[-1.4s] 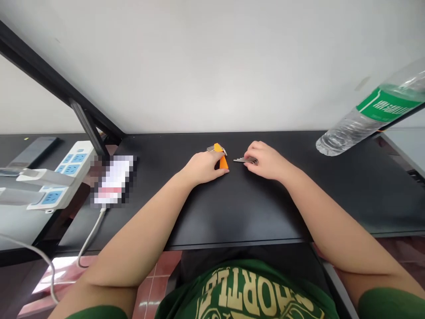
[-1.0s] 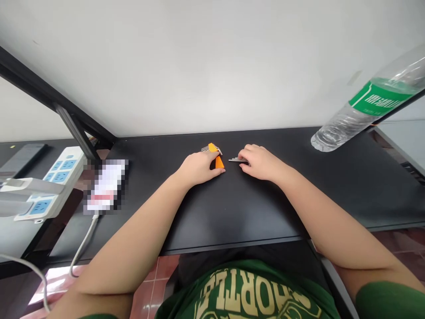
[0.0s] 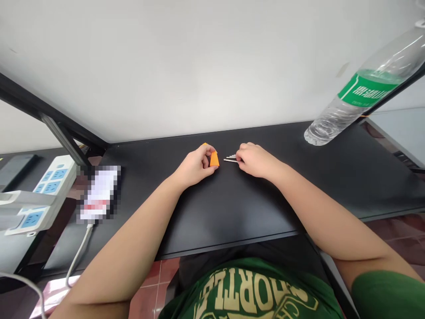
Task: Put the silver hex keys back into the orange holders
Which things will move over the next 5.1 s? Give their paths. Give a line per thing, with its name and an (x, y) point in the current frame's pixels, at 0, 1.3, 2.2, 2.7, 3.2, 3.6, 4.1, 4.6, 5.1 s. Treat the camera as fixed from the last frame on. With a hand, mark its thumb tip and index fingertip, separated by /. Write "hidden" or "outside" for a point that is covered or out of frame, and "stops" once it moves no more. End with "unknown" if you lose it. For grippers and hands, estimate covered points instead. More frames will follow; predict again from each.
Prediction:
large silver hex key: (230, 160) (225, 162) (219, 163) hidden hidden hidden hidden hidden hidden
silver hex key: hidden hidden (231, 158) (223, 161) (222, 163) (224, 155) (223, 162) (223, 162) hidden
right hand: (241, 162)/(241, 165) (231, 163)/(230, 164) (240, 158)/(240, 162) (234, 163)/(232, 166) (230, 164)/(223, 169) (230, 155)/(230, 157) (222, 160)/(221, 164) (223, 164)/(225, 169) (244, 155)/(244, 158)

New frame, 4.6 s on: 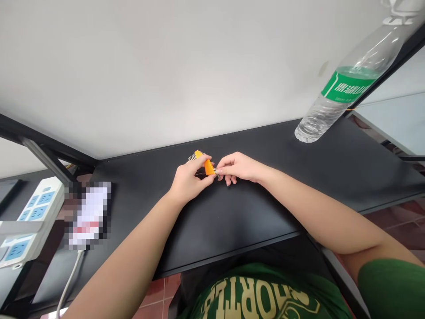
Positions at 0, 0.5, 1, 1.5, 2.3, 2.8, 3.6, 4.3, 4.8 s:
silver hex key: hidden (230, 160) (219, 166) (218, 165) hidden hidden hidden hidden hidden
silver hex key: hidden hidden hidden hidden (230, 158) (233, 163) (218, 165) hidden hidden
right hand: (215, 172)/(218, 177) (238, 159)/(238, 162) (230, 168)/(230, 171) (228, 165)/(226, 171) (234, 159)/(232, 161) (242, 166)/(242, 167) (228, 165)/(226, 172) (230, 161)/(226, 163) (243, 157)/(242, 161)

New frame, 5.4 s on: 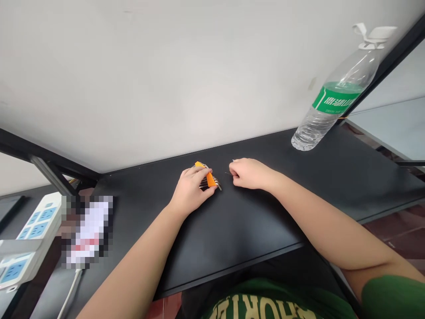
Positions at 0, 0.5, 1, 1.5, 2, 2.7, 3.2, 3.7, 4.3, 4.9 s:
silver hex key: (233, 172) (219, 175) (218, 175) hidden hidden hidden hidden hidden hidden hidden
thin silver hex key: hidden hidden hidden hidden hidden (235, 168) (218, 173) (217, 173) hidden hidden
right hand: (238, 177)/(238, 178) (228, 176)/(227, 181) (229, 175)/(227, 181) (224, 176)/(217, 183) (232, 164)/(233, 166) (243, 173)/(243, 174) (227, 173)/(227, 179) (229, 172)/(226, 181) (212, 177)/(221, 180) (243, 169)/(244, 170)

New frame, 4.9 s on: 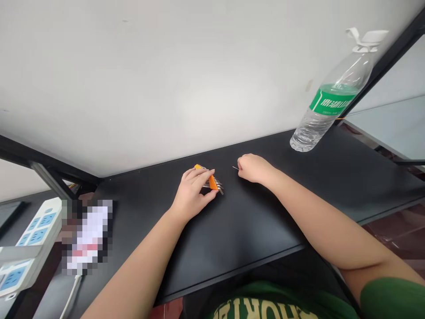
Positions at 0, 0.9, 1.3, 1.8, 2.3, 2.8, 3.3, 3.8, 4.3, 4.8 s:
small silver hex key: (236, 167) (216, 175) (216, 176) hidden hidden hidden hidden hidden hidden hidden
left hand: (214, 187)/(216, 172) (214, 187)/(215, 173) (214, 187)/(215, 174) (216, 190)/(218, 178) (219, 192)/(219, 182) (218, 191)/(217, 179) (219, 192)/(218, 178) (218, 191)/(218, 178) (218, 190)/(218, 179) (219, 190)/(217, 173)
right hand: (242, 171)/(243, 173) (225, 177)/(226, 182) (226, 177)/(227, 183) (217, 179)/(217, 184) (214, 180)/(222, 184) (209, 177)/(219, 186) (208, 181)/(217, 188) (207, 180)/(219, 187) (207, 178)/(218, 185) (212, 171)/(224, 176)

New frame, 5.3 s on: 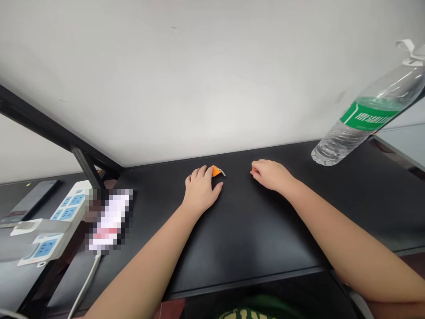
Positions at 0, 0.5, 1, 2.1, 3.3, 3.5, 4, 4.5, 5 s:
orange hex key holder: (253, 171) (261, 163) (266, 163) stops
orange hex key holder: (216, 171) (218, 175) (219, 177) (225, 179) (222, 177) (227, 179) (220, 176) (227, 180) (222, 178)
large silver hex key: (222, 173) (226, 175) (228, 180) (238, 180) (238, 188) stops
left hand: (220, 182)/(214, 168) (219, 180)/(215, 182) (221, 184)/(218, 174) (227, 184)/(224, 171) (225, 182)/(223, 169) (230, 184)/(227, 171) (223, 181)/(220, 168) (229, 186)/(228, 171) (224, 183)/(223, 170)
right hand: (254, 171)/(259, 175) (259, 163)/(262, 162) (231, 187)/(227, 182) (239, 180)/(236, 179) (242, 182)/(238, 181) (236, 180)/(234, 181) (244, 180)/(246, 179) (238, 182)/(236, 180) (248, 174)/(243, 174)

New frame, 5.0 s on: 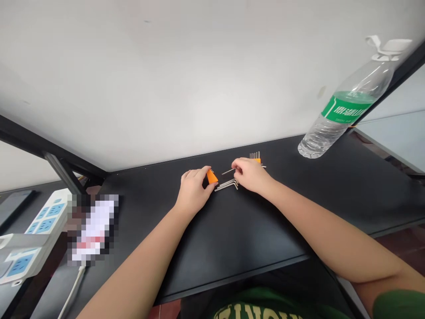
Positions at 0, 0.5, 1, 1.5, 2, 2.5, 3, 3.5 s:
orange hex key holder: (212, 177) (214, 177) (220, 181) (213, 178) (219, 180) stops
silver hex key: (228, 172) (225, 183) hidden hidden hidden hidden hidden hidden
thin silver hex key: hidden hidden hidden hidden hidden (224, 173) (229, 175) (229, 181)
left hand: (214, 182)/(212, 169) (215, 183)/(213, 169) (220, 186)/(220, 173) (214, 183)/(213, 169) (221, 186)/(219, 171) stops
right hand: (238, 172)/(233, 172) (234, 186)/(232, 185) (229, 180)/(224, 178) (232, 185)/(234, 180) (228, 178)/(227, 177) (228, 179)/(224, 176) (238, 175)/(235, 178) (235, 179)/(231, 177)

